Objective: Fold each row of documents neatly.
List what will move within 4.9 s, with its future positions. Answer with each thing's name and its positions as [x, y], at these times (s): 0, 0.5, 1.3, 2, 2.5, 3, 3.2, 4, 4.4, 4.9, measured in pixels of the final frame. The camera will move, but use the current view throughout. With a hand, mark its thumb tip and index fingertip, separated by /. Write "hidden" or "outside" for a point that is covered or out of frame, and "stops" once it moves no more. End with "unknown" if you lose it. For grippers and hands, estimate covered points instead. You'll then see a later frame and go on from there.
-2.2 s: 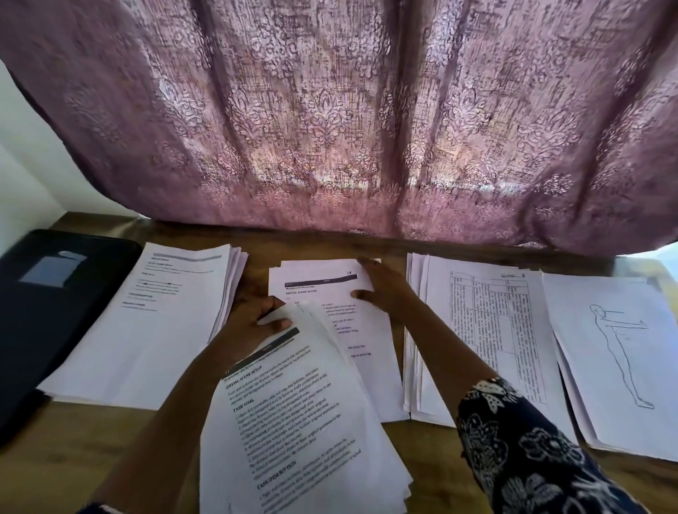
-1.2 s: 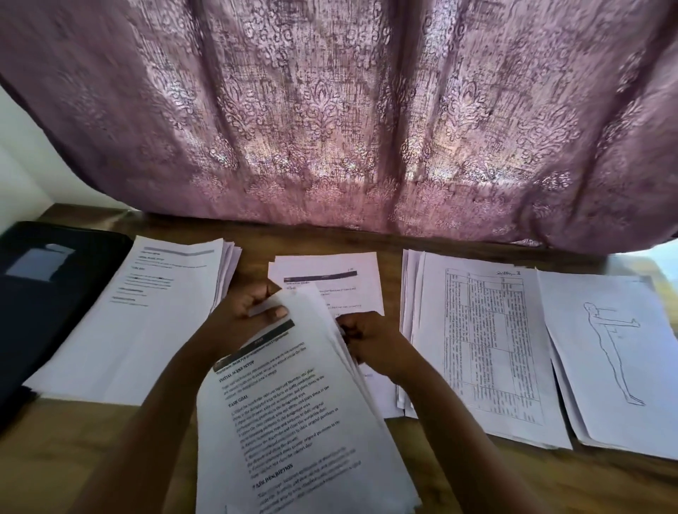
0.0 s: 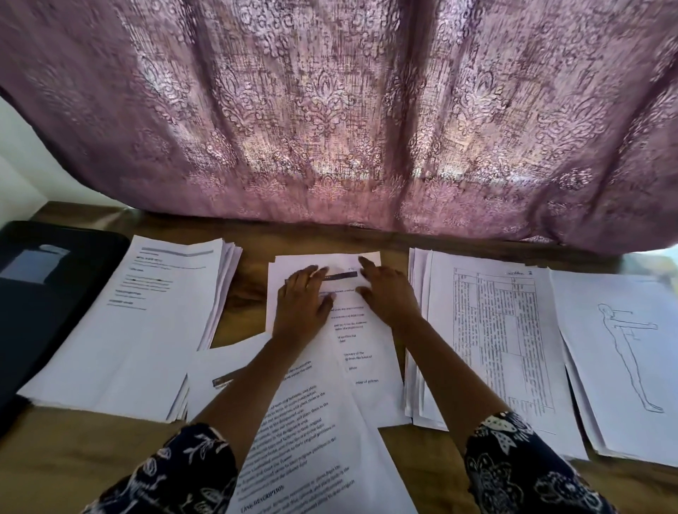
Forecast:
stack of printed text pages: [302, 437] [302, 437] [302, 437] [297, 440] [296, 440] [312, 431] [332, 388] [300, 407] [319, 404] [326, 315]
printed sheet with dark header: [344, 337] [343, 337] [382, 299] [426, 293] [417, 330] [394, 332] hidden hidden hidden hidden
printed sheet with dark header: hidden [346, 343] [346, 343] [346, 343] [346, 343] [346, 343] [346, 343] [345, 317] hidden hidden
left hand: [335, 293]/[326, 269] [328, 298]/[326, 271] [330, 299]/[315, 269] [311, 341]/[294, 301] [308, 370]/[293, 318] [294, 326]/[308, 314] [321, 294]/[316, 269] [284, 305]/[277, 298] [332, 292]/[323, 274] [293, 286]/[293, 265]
right hand: [357, 284]/[362, 255] [364, 277]/[363, 266] [393, 244]/[413, 211] [448, 197]/[441, 171] [434, 244]/[434, 236] [409, 260]/[408, 258] [364, 321]/[362, 318] [349, 322]/[353, 289] [353, 346]/[359, 331] [369, 292]/[361, 278]

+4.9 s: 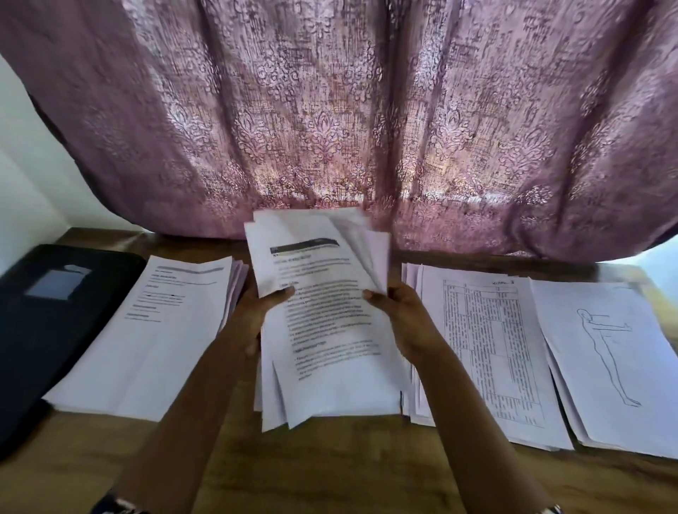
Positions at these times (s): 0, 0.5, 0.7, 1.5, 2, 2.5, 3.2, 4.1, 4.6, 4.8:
stack of printed text pages: [326, 316] [333, 246] [336, 248] [321, 306] [319, 381] stops
left hand: [297, 292]/[297, 273] [321, 282]/[303, 285] [322, 285]/[305, 286] [291, 334]/[289, 314] [329, 319]/[318, 296] [325, 317]/[322, 301] [325, 318]/[327, 298] [322, 317]/[326, 299] [324, 316]/[318, 298] [324, 318]/[318, 298]
right hand: [364, 294]/[357, 283] [358, 276]/[364, 263] [354, 279]/[359, 272] [368, 319]/[370, 309] [362, 385]/[367, 377] [344, 320]/[354, 291] [347, 331]/[343, 323] [347, 333]/[343, 324] [351, 315]/[361, 290] [357, 313]/[370, 299]

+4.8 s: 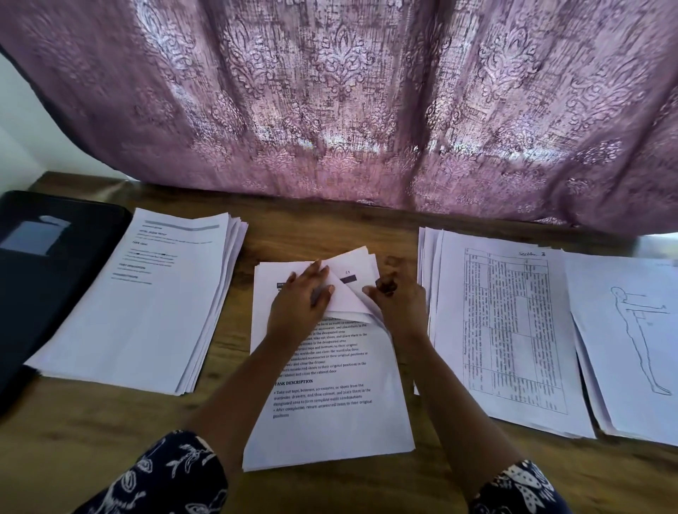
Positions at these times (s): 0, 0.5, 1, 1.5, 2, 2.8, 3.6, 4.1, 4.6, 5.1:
right hand: [368, 283]/[383, 268] [346, 319]/[338, 308] [359, 284]/[370, 253] [345, 314]/[343, 307] [353, 290]/[369, 265] [354, 287]/[374, 259] [360, 289]/[373, 257] [356, 294]/[363, 261] [348, 304]/[351, 276] [354, 290]/[362, 258]

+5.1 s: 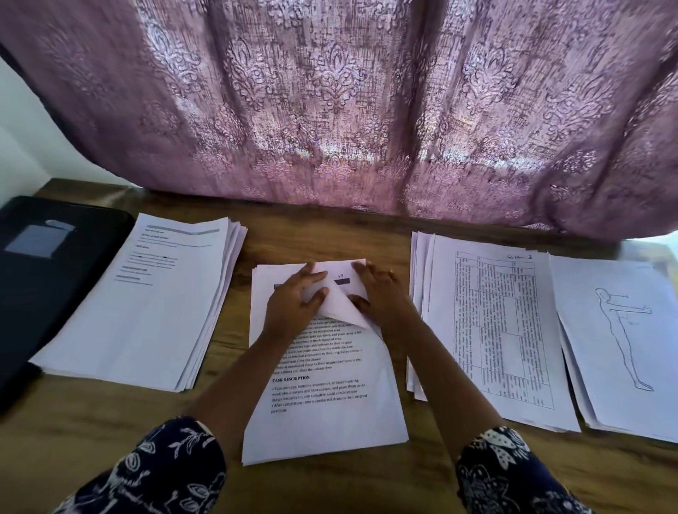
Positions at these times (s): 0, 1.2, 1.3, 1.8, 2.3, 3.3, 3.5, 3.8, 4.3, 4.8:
stack of printed text pages: [323, 353] [323, 353] [323, 353] [329, 330] [345, 242] [306, 314] [301, 315] [291, 315] stops
stack of pages with printed tables: [495, 326] [495, 326] [495, 326] [495, 326] [495, 326] [495, 326] [495, 326] [495, 326] [477, 329] [460, 348]
left hand: [326, 288]/[323, 271] [324, 284]/[323, 268] [319, 275]/[316, 255] [289, 263]/[264, 240] [320, 270]/[304, 262] [284, 318]/[255, 290] [278, 325]/[250, 299] [284, 331]/[269, 297] [454, 301]/[434, 269] [436, 324]/[405, 294]
right hand: [349, 292]/[356, 262] [348, 285]/[362, 254] [355, 278]/[374, 268] [368, 284]/[366, 279] [367, 271]/[368, 250] [336, 315]/[364, 289] [329, 333]/[362, 303] [335, 330]/[374, 298] [498, 299]/[518, 277] [467, 322]/[478, 289]

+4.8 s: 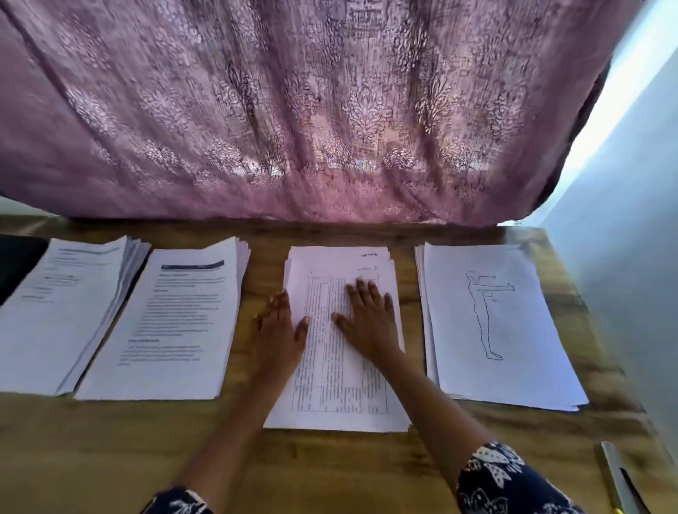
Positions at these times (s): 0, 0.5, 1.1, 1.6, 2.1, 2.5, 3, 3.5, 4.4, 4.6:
stack of pages with printed tables: [338, 337] [337, 349] [332, 416] [336, 426] [332, 372] [334, 312] stops
left hand: [308, 315]/[282, 291] [334, 264]/[317, 244] [326, 312]/[314, 303] [336, 341]/[319, 320] [336, 304]/[320, 273] [340, 284]/[330, 261] [324, 253]/[320, 240] [341, 273]/[338, 255] stops
right hand: [335, 311]/[351, 280] [354, 265]/[366, 241] [351, 316]/[359, 298] [365, 344]/[370, 322] [361, 294]/[364, 288] [363, 257]/[373, 233] [357, 279]/[361, 248] [367, 271]/[379, 246] [367, 272]/[380, 247] [363, 266]/[374, 243]

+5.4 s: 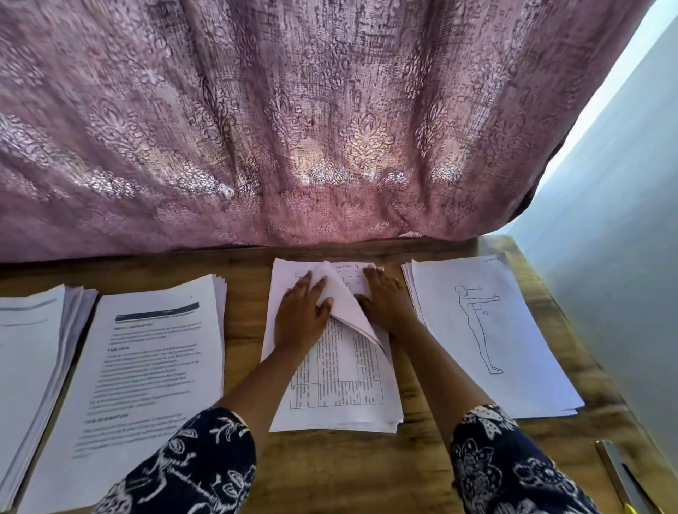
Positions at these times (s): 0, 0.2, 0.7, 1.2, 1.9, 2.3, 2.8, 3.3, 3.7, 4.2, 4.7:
single sheet with printed table: hidden hidden hidden hidden [374, 277] [404, 286] [411, 297] [333, 452] [327, 486] [326, 470] [326, 470]
left hand: [330, 296]/[322, 275] [332, 296]/[323, 275] [333, 290]/[314, 275] [332, 298]/[323, 274] [362, 349]/[343, 280] [357, 404]/[355, 338] [342, 301]/[339, 292] [280, 444]/[265, 426] [334, 372]/[311, 326] [357, 347]/[332, 309] [345, 303]/[338, 285]
right hand: [356, 293]/[369, 266] [353, 291]/[362, 267] [343, 325]/[340, 304] [354, 297]/[365, 272] [372, 288]/[374, 292] [428, 238]/[425, 230] [475, 242]/[473, 241] [383, 412]/[396, 419] [371, 360]/[383, 341] [368, 330]/[367, 319] [358, 296]/[364, 266]

